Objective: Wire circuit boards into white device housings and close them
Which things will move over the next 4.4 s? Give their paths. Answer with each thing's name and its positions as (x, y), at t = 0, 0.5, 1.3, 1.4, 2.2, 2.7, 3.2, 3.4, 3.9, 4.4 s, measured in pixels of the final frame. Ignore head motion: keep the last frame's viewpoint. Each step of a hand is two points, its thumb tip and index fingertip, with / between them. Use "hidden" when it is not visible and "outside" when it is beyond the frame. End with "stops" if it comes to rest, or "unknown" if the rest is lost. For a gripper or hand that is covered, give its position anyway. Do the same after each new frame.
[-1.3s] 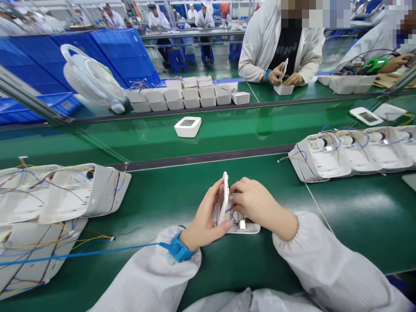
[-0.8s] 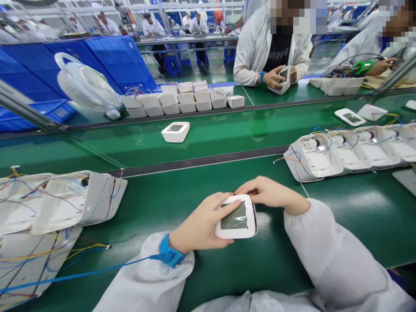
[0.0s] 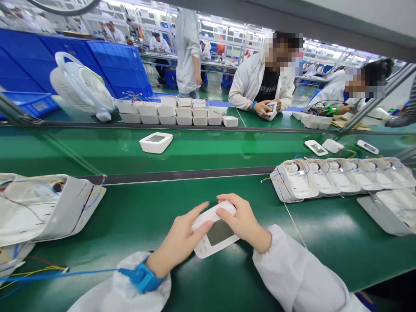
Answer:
white front cover with display and circuit board: (216, 231) (217, 232) (216, 223) (216, 220) (209, 216) (213, 208) (218, 149) stops
left hand: (212, 224)/(213, 207) (210, 223)/(215, 217) (204, 213)/(206, 207) (204, 213)/(205, 207) (206, 217)/(195, 201) (206, 213)/(193, 190) (213, 221)/(214, 211) (213, 222)/(215, 213) (213, 220)/(214, 213) (217, 223)/(216, 211)
right hand: (218, 208)/(217, 198) (218, 210)/(218, 199) (215, 208)/(218, 200) (214, 208)/(217, 198) (209, 225)/(209, 206) (217, 210)/(216, 195) (231, 169)/(230, 163) (224, 177)/(220, 171) (220, 180)/(217, 181) (219, 181)/(216, 182)

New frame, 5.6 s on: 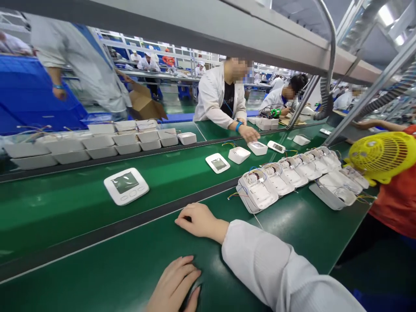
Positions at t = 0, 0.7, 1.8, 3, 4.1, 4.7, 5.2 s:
white front cover with display and circuit board: (217, 162) (210, 164) (120, 278) (129, 299) (131, 305) outside outside
white base housing with wires: (239, 154) (239, 154) (239, 154) (189, 292) (187, 301) stops
right hand: (176, 222)/(179, 225) (209, 170)/(211, 169) (156, 257)/(144, 256) (198, 251)/(204, 248) (171, 267)/(166, 272) (183, 255)/(177, 261) (186, 250)/(186, 254)

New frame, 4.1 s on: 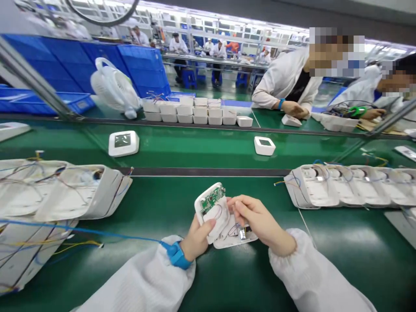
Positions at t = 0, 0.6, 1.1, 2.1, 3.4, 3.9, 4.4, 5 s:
white front cover with display and circuit board: (213, 211) (214, 213) (216, 215) (222, 215) (219, 221) (219, 220) (229, 203) (218, 211)
left hand: (216, 218)/(220, 202) (216, 223)/(226, 202) (220, 224)/(230, 205) (227, 226)/(233, 207) (225, 227)/(229, 212) (228, 228)/(225, 208) (228, 223)/(224, 195) (223, 230)/(221, 199)
right hand: (234, 204)/(227, 208) (238, 204)/(232, 205) (239, 203)/(237, 206) (233, 211)/(234, 219) (228, 219)/(227, 197) (226, 217)/(226, 197) (230, 214)/(229, 221) (234, 217)/(236, 218)

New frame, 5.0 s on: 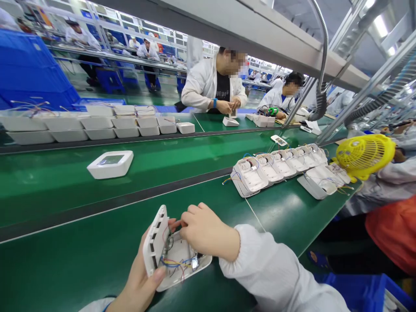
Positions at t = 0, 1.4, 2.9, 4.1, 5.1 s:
white front cover with display and circuit board: (156, 240) (156, 241) (160, 238) (189, 251) (180, 249)
left hand: (163, 261)/(162, 223) (156, 269)/(167, 224) (162, 270)/(167, 220) (191, 270)/(187, 226) (171, 242)/(175, 235)
right hand: (181, 236)/(185, 237) (175, 237)/(175, 243) (179, 252)/(176, 259) (179, 218)/(178, 208) (172, 228)/(180, 216)

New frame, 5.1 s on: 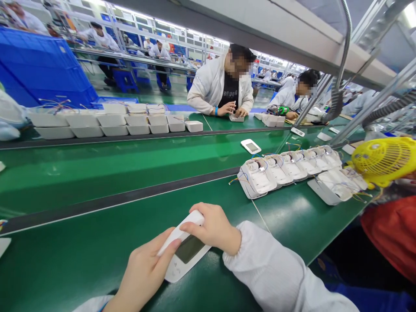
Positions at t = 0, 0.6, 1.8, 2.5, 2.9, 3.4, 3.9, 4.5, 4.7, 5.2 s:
white front cover with display and circuit board: (186, 247) (176, 228) (195, 198) (61, 170) stops
white front cover with display and circuit board: (251, 146) (251, 146) (251, 146) (251, 146) (186, 154) (85, 275) (118, 270) (147, 222) (166, 233) (57, 289)
white base housing with wires: hidden hidden hidden hidden hidden hidden hidden (181, 254) (189, 259) (189, 259)
left hand: (178, 239)/(182, 232) (156, 227)/(161, 221) (189, 257)/(194, 236) (195, 271)/(207, 254) (202, 272)/(205, 256) (34, 297)/(38, 294) unknown
right hand: (179, 226)/(188, 213) (182, 227)/(186, 199) (207, 190)/(205, 191) (205, 158)/(213, 147) (214, 157)/(215, 155) (190, 204)/(189, 204) (193, 205)/(193, 205) (209, 190)/(205, 191) (215, 204)/(209, 204) outside/(208, 276)

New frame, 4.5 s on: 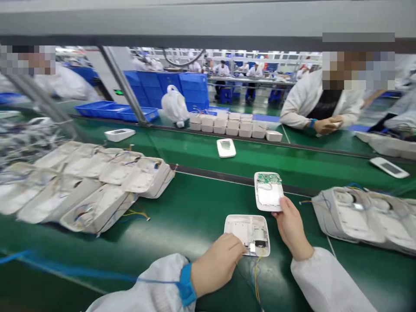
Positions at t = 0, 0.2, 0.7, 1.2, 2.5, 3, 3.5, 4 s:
white front cover with display and circuit board: (269, 191) (274, 207) (241, 215) (244, 222) (239, 222) (243, 226) stops
white base housing with wires: (247, 235) (258, 240) stops
left hand: (238, 254)/(246, 257) (252, 235)/(263, 228) (231, 199)/(256, 206) (242, 213)/(255, 214) (247, 226)/(253, 211) (252, 230)/(255, 213) (251, 230)/(255, 216) (248, 232)/(253, 222)
right hand: (282, 196)/(276, 196) (289, 211)/(280, 209) (262, 302)/(264, 270) (250, 220)/(248, 223) (259, 216)/(259, 222) (255, 222)/(254, 231) (255, 221)/(258, 229) (256, 218)/(256, 201)

